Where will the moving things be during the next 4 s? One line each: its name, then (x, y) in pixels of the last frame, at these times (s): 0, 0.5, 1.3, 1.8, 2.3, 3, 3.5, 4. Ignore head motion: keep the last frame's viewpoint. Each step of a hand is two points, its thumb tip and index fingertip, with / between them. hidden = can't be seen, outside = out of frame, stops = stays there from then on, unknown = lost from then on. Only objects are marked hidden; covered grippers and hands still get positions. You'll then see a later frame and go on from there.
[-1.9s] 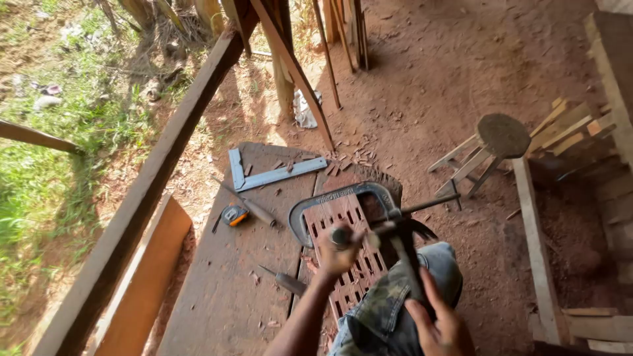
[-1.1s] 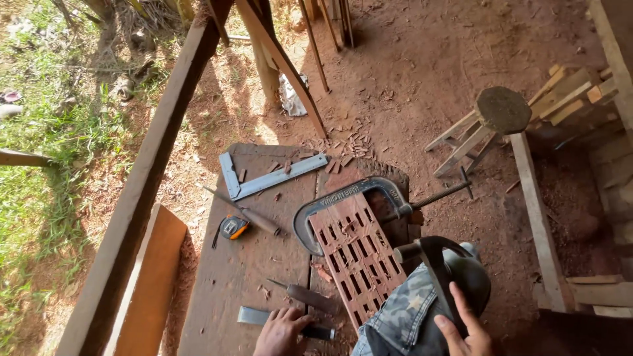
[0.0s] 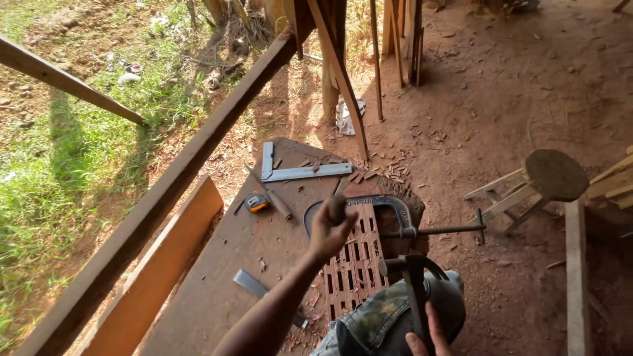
claw hammer: (415, 291) (424, 298) (417, 269) (411, 243) (417, 261) (422, 280) (442, 280) (452, 294)
narrow chisel with dark wooden handle: (335, 218) (363, 220) (368, 235) (364, 239) (365, 202) (374, 234) (379, 263) (364, 278)
left hand: (355, 216)/(348, 203) (381, 223)/(379, 210) (391, 245)/(380, 242) (387, 246)/(385, 238) (380, 196)/(376, 208) (394, 227)/(381, 229) (404, 284)/(396, 270) (389, 295)/(382, 285)
right hand: (417, 323)/(428, 304) (417, 341)/(437, 313) unknown

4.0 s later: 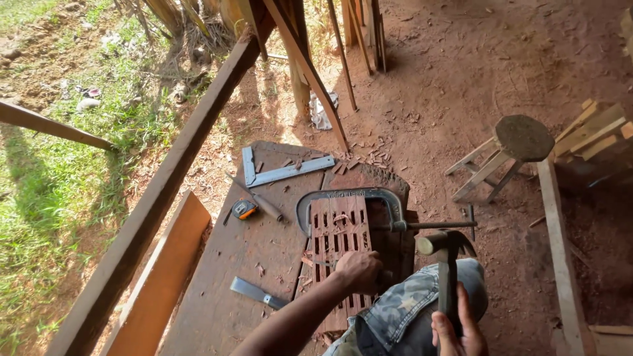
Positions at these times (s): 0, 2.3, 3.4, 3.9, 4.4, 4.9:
claw hammer: (447, 271) (407, 267) (410, 263) (414, 265) (413, 267) hidden
narrow chisel with dark wooden handle: (362, 271) (365, 241) (305, 187) (336, 208) (342, 220) (349, 231)
left hand: (389, 284)/(380, 275) (388, 238)/(374, 237) (310, 184)/(306, 170) (348, 197)/(342, 196) (355, 210)/(351, 212) (366, 224)/(361, 223)
right hand: (436, 316)/(458, 286) (405, 312)/(417, 277) (406, 306)/(418, 277) (409, 307)/(423, 279) (408, 309)/(424, 280) unknown

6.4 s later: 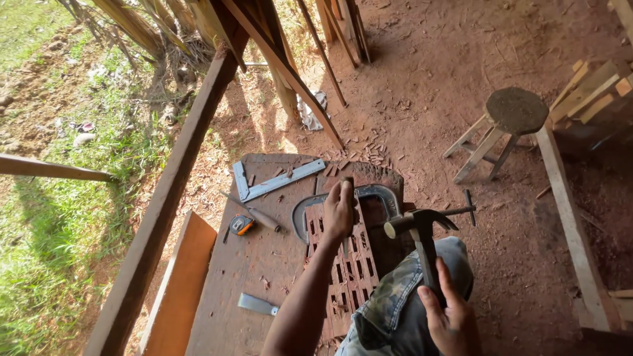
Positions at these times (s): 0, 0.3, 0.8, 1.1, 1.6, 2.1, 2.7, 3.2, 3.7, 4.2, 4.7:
claw hammer: (427, 251) (428, 253) (428, 256) (453, 264) (389, 249) (399, 252) (423, 254) (417, 260) (416, 259) (410, 262) (408, 264)
narrow chisel with dark wooden handle: (346, 206) (333, 209) (338, 213) (359, 235) (353, 232) (356, 281) (346, 197) (338, 201) (336, 207) (336, 209) (345, 197)
left hand: (343, 184)/(349, 184) (350, 194)/(346, 200) (357, 199)/(351, 206) (377, 223)/(366, 226) (371, 226)/(363, 227) (374, 261)/(365, 265) (355, 175)/(352, 183) (336, 185)/(346, 181) (350, 189)/(339, 194) (351, 192)/(347, 199) (355, 183)/(350, 185)
right hand: (424, 288)/(440, 258) (424, 291)/(440, 262) (425, 295)/(440, 265) (429, 304)/(446, 274) (396, 294)/(403, 260) (403, 295)/(414, 261) (417, 290)/(436, 261) (413, 299)/(430, 267) (414, 301)/(432, 269) (410, 305)/(425, 273) (408, 302)/(423, 272)

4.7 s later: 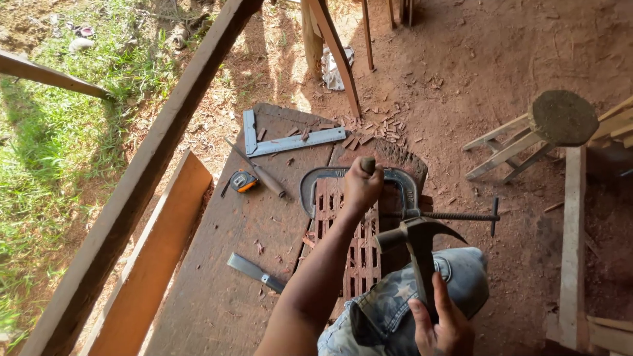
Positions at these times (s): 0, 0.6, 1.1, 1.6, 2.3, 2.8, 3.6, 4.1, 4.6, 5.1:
claw hammer: (422, 261) (426, 257) (430, 124) (401, 129) (461, 234) (483, 239) (478, 248) (496, 245) (404, 232) (441, 233)
narrow chisel with dark wooden handle: (366, 176) (365, 185) (363, 182) (361, 184) (360, 182) (341, 187) (349, 221) (355, 214) (350, 228) (363, 186)
left hand: (380, 163)/(374, 164) (381, 171)/(371, 175) (376, 173)/(365, 175) (374, 177)/(366, 179) (375, 172)/(367, 172) (356, 183)/(356, 180) (371, 215)/(362, 220) (376, 212)/(364, 216) (378, 228)/(374, 218) (378, 173)/(372, 183)
right hand: (414, 298)/(437, 273) (415, 295)/(448, 266) (419, 159)/(437, 117) (397, 163)/(404, 123) (445, 253)/(460, 219) (463, 247)/(473, 222) (465, 264)/(485, 231) (469, 273)/(502, 239) (398, 276)/(412, 236) (432, 262)/(450, 227)

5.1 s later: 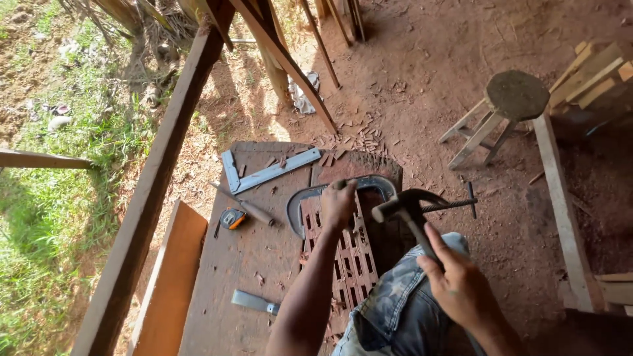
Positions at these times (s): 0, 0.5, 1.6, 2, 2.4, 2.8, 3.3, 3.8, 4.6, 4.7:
claw hammer: (419, 229) (432, 234) (435, 232) (434, 235) (434, 238) (433, 236) (363, 150) (352, 139) (419, 218) (432, 228)
narrow chisel with dark wooden handle: (343, 200) (364, 280) (348, 224) (346, 190) (330, 199) (338, 199) (342, 192) (342, 194) (344, 205) (350, 205)
left hand: (354, 185)/(352, 195) (384, 271)/(372, 263) (364, 206)/(353, 210) (354, 173)/(349, 180) (337, 187)/(335, 175) (351, 186)/(347, 187) (355, 181)/(349, 184) (355, 186)/(351, 188) (340, 193)/(346, 191) (342, 173)/(355, 189)
right hand: (418, 259)/(427, 222) (431, 254)/(441, 222) (431, 262)/(446, 228) (431, 262)/(444, 229) (430, 267)/(443, 232) (428, 267)/(442, 233) (366, 178)/(370, 144) (355, 165)/(355, 134) (417, 242)/(422, 209) (432, 246)/(440, 215)

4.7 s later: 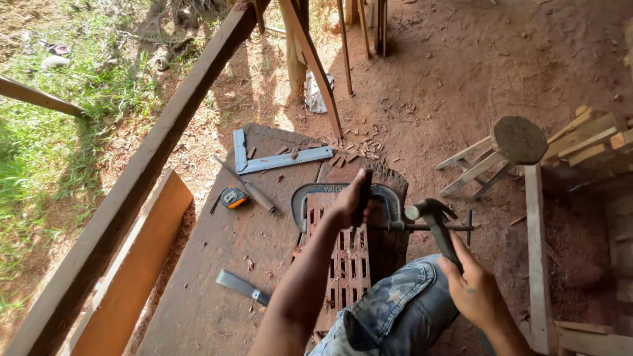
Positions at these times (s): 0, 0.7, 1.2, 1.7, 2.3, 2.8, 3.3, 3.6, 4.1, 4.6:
claw hammer: (442, 237) (473, 241) (473, 241) (466, 242) (529, 234) (419, 245) (458, 240) (453, 239) (454, 244) (453, 244)
narrow chisel with dark wooden handle: (361, 202) (338, 213) (345, 212) (350, 220) (358, 232) (355, 211) (361, 274) (345, 218) (323, 230) (344, 215)
left hand: (361, 169)/(368, 187) (350, 212)/(346, 210) (367, 211)/(358, 213) (369, 226)/(361, 226) (375, 242)/(365, 237) (374, 205)/(366, 211) (378, 275)/(375, 267) (361, 214)/(353, 214) (348, 227)/(331, 217) (362, 210)/(354, 201)
right hand: (440, 255)/(451, 227) (463, 252)/(468, 229) (462, 253)/(471, 228) (454, 259)/(471, 231) (445, 271)/(459, 234) (415, 276)/(426, 242) (447, 267)/(467, 239) (442, 271)/(461, 240) stops

